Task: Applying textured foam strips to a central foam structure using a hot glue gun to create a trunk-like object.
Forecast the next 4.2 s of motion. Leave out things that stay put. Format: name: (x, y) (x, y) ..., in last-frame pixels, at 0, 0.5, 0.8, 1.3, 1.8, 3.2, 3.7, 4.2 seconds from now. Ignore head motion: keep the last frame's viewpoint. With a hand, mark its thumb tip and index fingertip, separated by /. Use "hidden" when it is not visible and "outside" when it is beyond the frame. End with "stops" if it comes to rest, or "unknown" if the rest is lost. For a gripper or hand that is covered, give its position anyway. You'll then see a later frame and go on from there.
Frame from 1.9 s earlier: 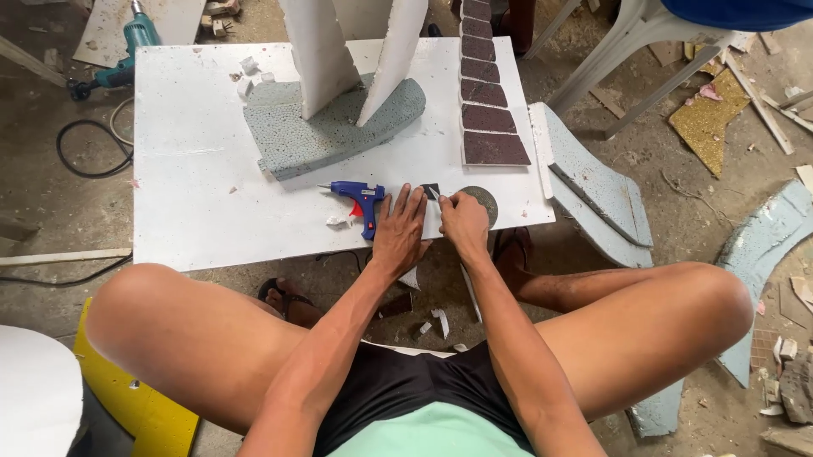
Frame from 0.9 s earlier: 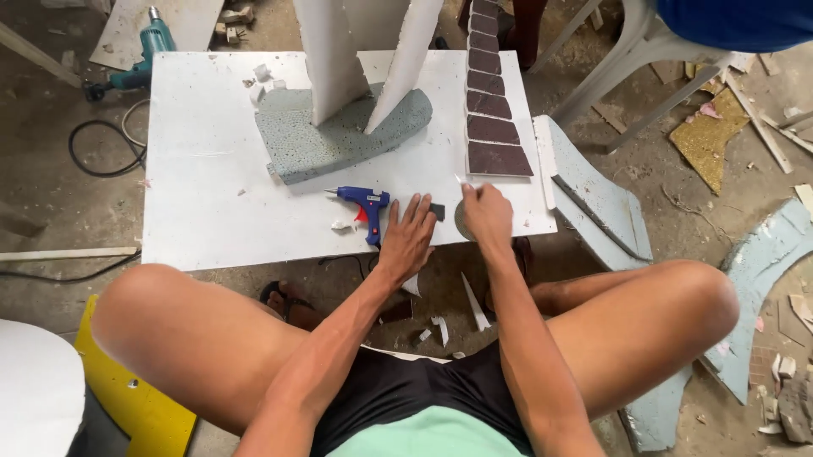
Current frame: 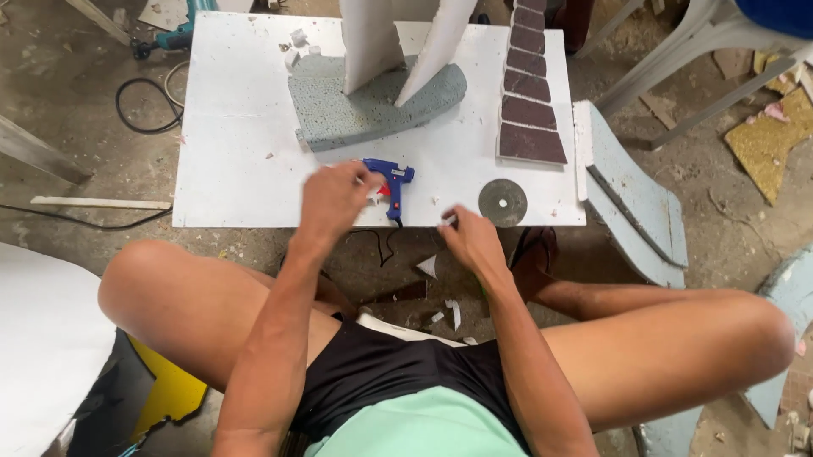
white rectangular work board: (379, 127) (379, 127) (379, 127) (346, 140) (386, 130) (380, 168) (371, 153) (359, 135)
green utility knife: (468, 241) (462, 272) stops
left hand: (370, 185)/(368, 192) outside (106, 253)/(94, 255) (190, 217)/(191, 221) (240, 264)/(232, 267) (248, 252)/(246, 253) unknown
right hand: (443, 230)/(445, 222) (447, 229)/(463, 231) (419, 214)/(428, 247) (465, 196)/(454, 205) (486, 186)/(474, 194) unknown

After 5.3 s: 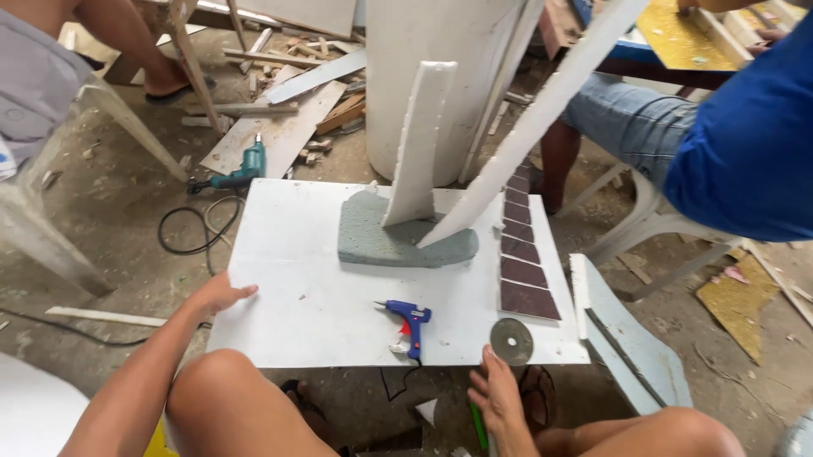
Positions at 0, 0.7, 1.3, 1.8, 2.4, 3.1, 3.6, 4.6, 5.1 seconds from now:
blue hot glue gun: (410, 316) (410, 316) (410, 316) (410, 316) (410, 316) (410, 316) (410, 316) (447, 295) (424, 307)
white rectangular work board: (394, 273) (427, 297) (439, 317) (447, 330) (397, 308) (442, 270) (404, 274) stops
bunch of translucent glue sticks: hidden hidden (325, 242) (318, 261) (206, 209) (270, 127) (364, 217) (356, 253) (349, 279)
long translucent glue stick: hidden hidden hidden hidden hidden hidden hidden (309, 238) (395, 251)
left hand: (254, 288)/(235, 284) (288, 389)/(279, 406) (288, 326)/(293, 328) (302, 276)/(302, 276) (221, 241)/(222, 238) (278, 148)/(286, 146) (367, 231)/(373, 233) (307, 267)/(307, 265) (421, 282)/(427, 279)
right hand: (492, 350)/(487, 357) (534, 329)/(522, 340) unknown

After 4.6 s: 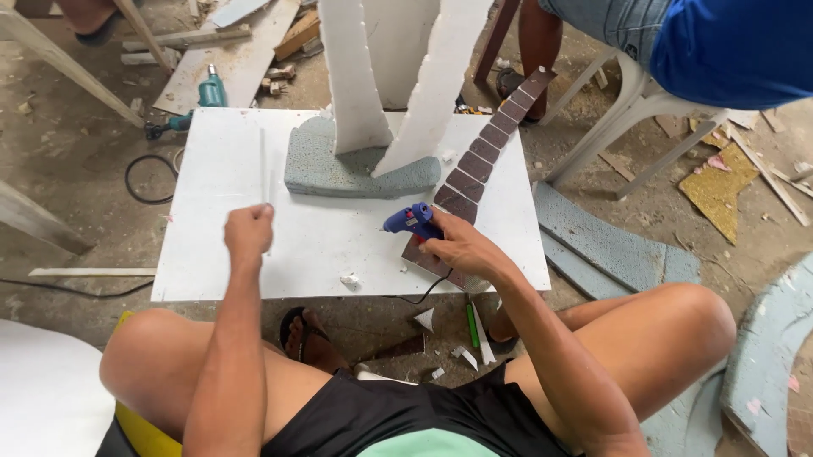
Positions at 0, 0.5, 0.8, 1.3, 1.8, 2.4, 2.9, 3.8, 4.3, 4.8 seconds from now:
blue hot glue gun: (414, 222) (391, 237) (386, 239) (407, 245) (455, 241) (432, 236) (413, 209) (384, 168) (381, 175) (393, 173)
foam structure with grey base and two upright strips: (362, 155) (362, 155) (362, 155) (362, 155) (363, 152) (368, 195) (359, 193) stops
bunch of translucent glue sticks: (273, 195) (261, 216) stops
long translucent glue stick: (264, 178) (345, 177) (375, 178) (440, 224) (548, 232) (490, 226) (437, 285) (439, 151) (431, 172) (452, 168)
left hand: (267, 209)/(267, 207) (379, 209)/(385, 205) (383, 213)/(390, 213) (385, 221)/(400, 203) (318, 163)/(312, 139) (322, 211)/(308, 217) (409, 260)/(415, 258) (353, 249)/(343, 225) stops
right hand: (422, 250)/(413, 233) (393, 255)/(405, 252) (387, 256)/(399, 251) (406, 257)/(413, 254) (457, 254)/(461, 260) (431, 253)/(438, 248) (414, 274)/(417, 270) (377, 170)/(388, 174) (369, 179)/(387, 182) (381, 173)/(399, 175)

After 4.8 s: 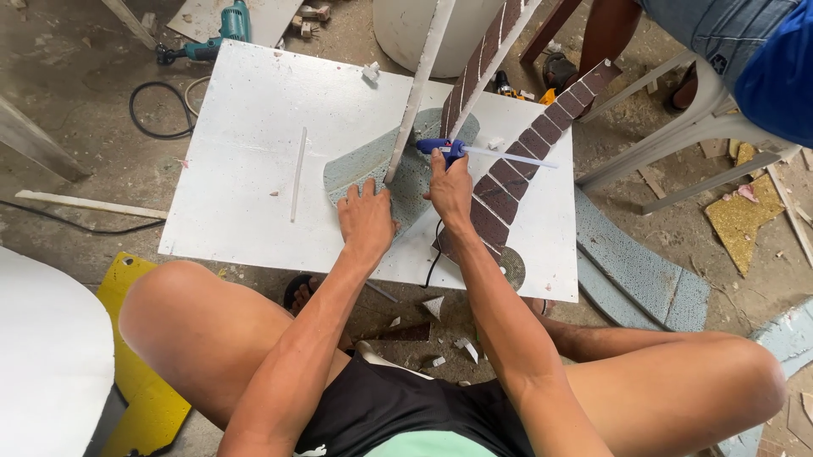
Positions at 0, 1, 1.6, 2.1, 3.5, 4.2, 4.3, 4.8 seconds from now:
blue hot glue gun: (443, 150) (414, 181) (432, 198) (431, 178) (420, 198) (429, 187) stops
long translucent glue stick: (511, 156) (450, 215) (470, 257) (498, 203) (477, 224) (498, 205) (502, 203) (505, 199)
left hand: (393, 224)/(384, 197) (387, 221)/(383, 198) (449, 223)/(461, 231) (382, 205)/(366, 178) (393, 216)/(365, 185) (401, 220)/(373, 187) stops
right hand: (435, 149)/(449, 153) (405, 186)/(416, 191) (437, 216)/(436, 188) (425, 178)/(429, 187) (406, 201)/(420, 212) (420, 193)/(431, 203) (425, 190)/(432, 201) (428, 187)/(436, 198)

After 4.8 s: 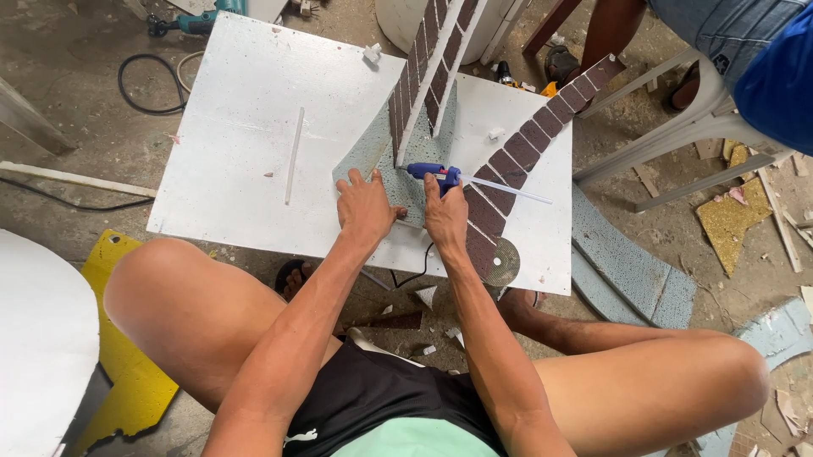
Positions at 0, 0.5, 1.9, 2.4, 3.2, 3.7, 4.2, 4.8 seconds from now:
blue hot glue gun: (434, 174) (431, 174) (440, 178) (482, 199) (427, 183) stops
foam structure with grey base and two upright strips: (404, 150) (403, 149) (415, 141) (424, 145) (424, 127) stops
long translucent glue stick: (506, 189) (502, 191) (506, 221) (546, 236) (495, 201) (490, 198) (491, 195) (486, 205)
left hand: (401, 208)/(372, 173) (402, 208)/(372, 173) (385, 200)/(383, 190) (409, 126)/(402, 106) (417, 133)/(402, 136) stops
right hand: (429, 174)/(436, 186) (426, 175)/(431, 188) (433, 180)/(434, 188) (497, 199)/(476, 197) (427, 181)/(423, 190) (424, 176)/(419, 189) stops

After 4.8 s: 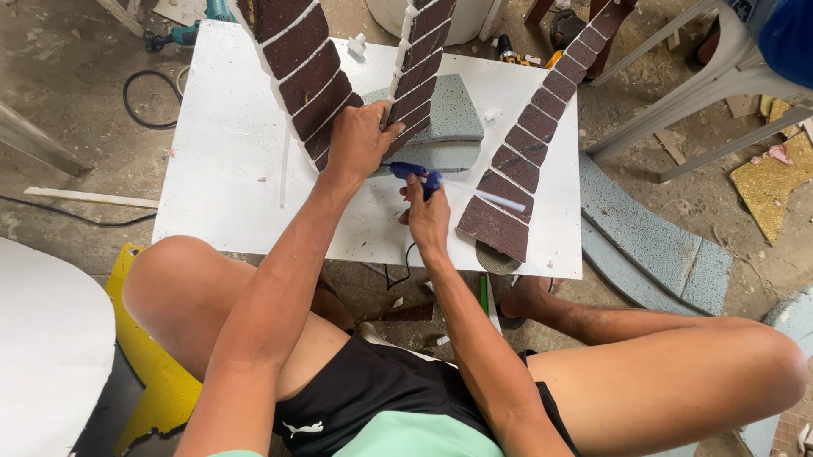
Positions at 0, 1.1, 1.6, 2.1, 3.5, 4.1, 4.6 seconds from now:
blue hot glue gun: (415, 175) (366, 198) (365, 198) (427, 197) (411, 227) (410, 204) (414, 190)
foam structure with grey base and two upright strips: (398, 122) (396, 121) (397, 122) (393, 121) (422, 143) (411, 147) (409, 143)
long translucent glue stick: (483, 194) (367, 258) (358, 256) (477, 246) (404, 296) (376, 271) (371, 265)
left hand: (401, 126)/(387, 129) (402, 125)/(388, 128) (403, 126)/(389, 130) (363, 160)/(371, 133) (386, 192)/(371, 202) (390, 199)/(373, 199) (391, 201)/(375, 197)
right hand: (411, 172)/(411, 185) (373, 212)/(368, 186) (372, 214)/(368, 188) (421, 204)/(426, 188) (415, 246)/(415, 215) (424, 219)/(407, 196) (422, 210)/(414, 187)

